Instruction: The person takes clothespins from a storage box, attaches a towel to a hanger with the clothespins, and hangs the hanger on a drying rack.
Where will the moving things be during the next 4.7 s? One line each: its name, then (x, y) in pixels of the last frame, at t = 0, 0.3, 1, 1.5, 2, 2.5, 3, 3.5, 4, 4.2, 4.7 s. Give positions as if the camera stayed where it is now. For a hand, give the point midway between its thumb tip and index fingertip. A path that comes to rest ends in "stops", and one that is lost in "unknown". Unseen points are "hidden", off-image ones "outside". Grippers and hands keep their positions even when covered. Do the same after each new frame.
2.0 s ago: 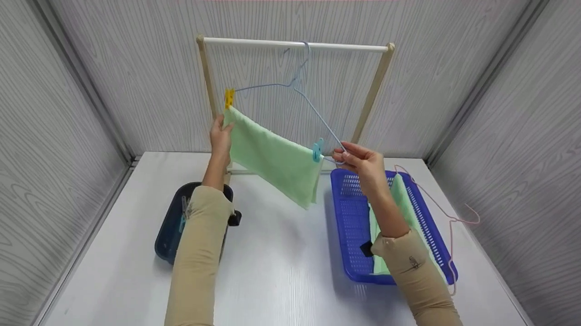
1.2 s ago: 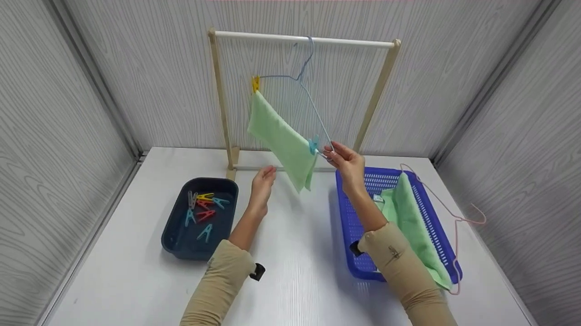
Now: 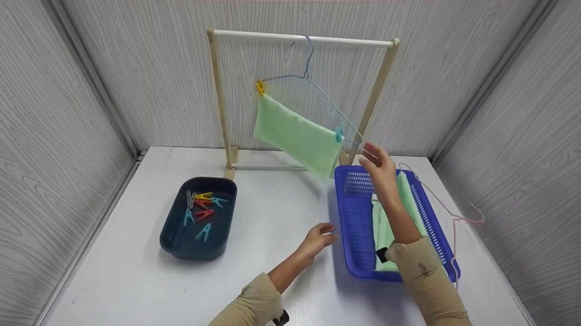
light green towel: (399, 226) (399, 226) (399, 226) (399, 226) (399, 226) (399, 226) (399, 226) (399, 226) (411, 233) (414, 232) (417, 232)
light blue clothespin: (203, 233) (203, 233) (203, 233) (206, 230) (208, 228) (208, 228) (209, 223) (209, 220) stops
left hand: (330, 225) (329, 227) (288, 210) (217, 211) (202, 231) (197, 231) (198, 225) (199, 222) stops
right hand: (359, 148) (347, 189) (338, 233) (338, 233) (338, 233) (338, 233) (378, 215) (452, 239) (454, 259) (458, 262) (465, 268)

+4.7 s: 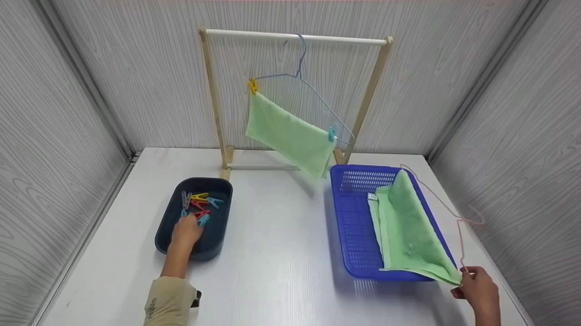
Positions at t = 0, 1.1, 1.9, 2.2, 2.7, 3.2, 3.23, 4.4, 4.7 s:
pink wire hanger: (458, 219) (451, 175) (448, 170) (440, 167) (416, 155) (368, 145) (366, 144) (342, 128) (341, 128)
light green towel: (409, 231) (420, 230) (414, 223) (412, 220) (396, 216) (370, 209) (368, 208) (333, 200) (332, 199)
light blue clothespin: (203, 219) (205, 213) (208, 195) (212, 194) (218, 187) (231, 179) (233, 180) (244, 171) (242, 170)
left hand: (194, 219) (195, 212) (200, 195) (204, 191) (210, 181) (222, 175) (223, 175) (237, 166) (235, 163)
right hand: (460, 265) (490, 247) (506, 239) (505, 231) (489, 206) (459, 173) (457, 171) (427, 156) (425, 156)

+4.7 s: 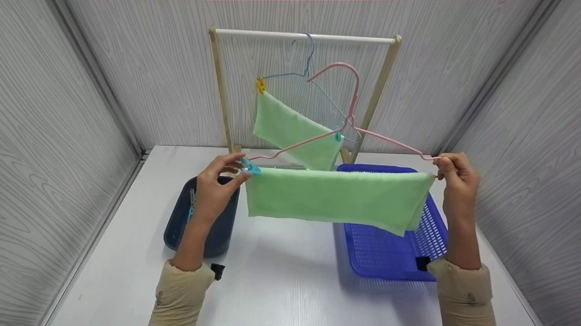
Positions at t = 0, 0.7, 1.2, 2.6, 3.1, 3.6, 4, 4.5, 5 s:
pink wire hanger: (349, 127) (350, 127) (349, 129) (344, 139) (345, 139) (345, 136) (346, 137) (349, 137) (351, 136)
left hand: (243, 161) (245, 162) (245, 162) (248, 168) (251, 171) (248, 165) (242, 161) (215, 159) (206, 194)

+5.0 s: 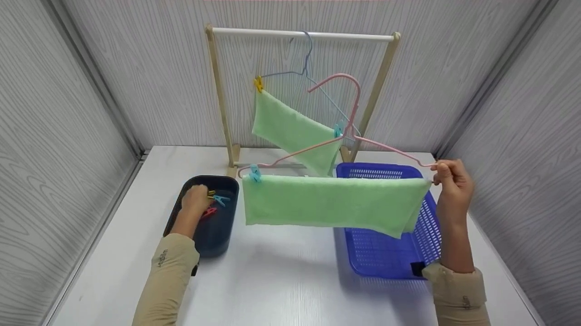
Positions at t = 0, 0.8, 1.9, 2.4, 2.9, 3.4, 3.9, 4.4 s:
red clothespin: (210, 212) (211, 212) (215, 186) (214, 172) (223, 167) (236, 171) (240, 174) (257, 175)
left hand: (205, 194) (203, 212) (208, 176) (207, 158) (215, 157) (229, 163) (233, 165) (249, 168)

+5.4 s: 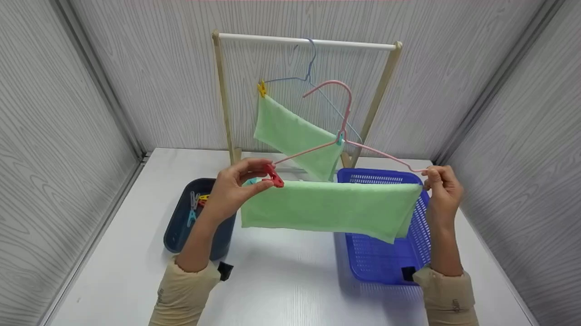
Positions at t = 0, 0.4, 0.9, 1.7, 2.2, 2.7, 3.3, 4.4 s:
pink wire hanger: (342, 140) (342, 141) (339, 140) (338, 140) (337, 140) (332, 141) (327, 140) (323, 142)
light green towel: (330, 207) (330, 208) (328, 208) (325, 209) (325, 209) (321, 210) (320, 211) (299, 208)
light blue clothespin: (251, 182) (256, 182) (252, 179) (247, 175) (246, 175) (241, 175) (238, 176) (232, 178)
red clothespin: (274, 177) (282, 177) (290, 179) (310, 181) (318, 183) (323, 182) (339, 179) (360, 177)
left hand: (267, 169) (275, 170) (285, 172) (306, 175) (315, 177) (318, 174) (335, 173) (359, 173)
right hand: (422, 167) (422, 167) (419, 167) (417, 169) (416, 169) (413, 169) (408, 169) (403, 171)

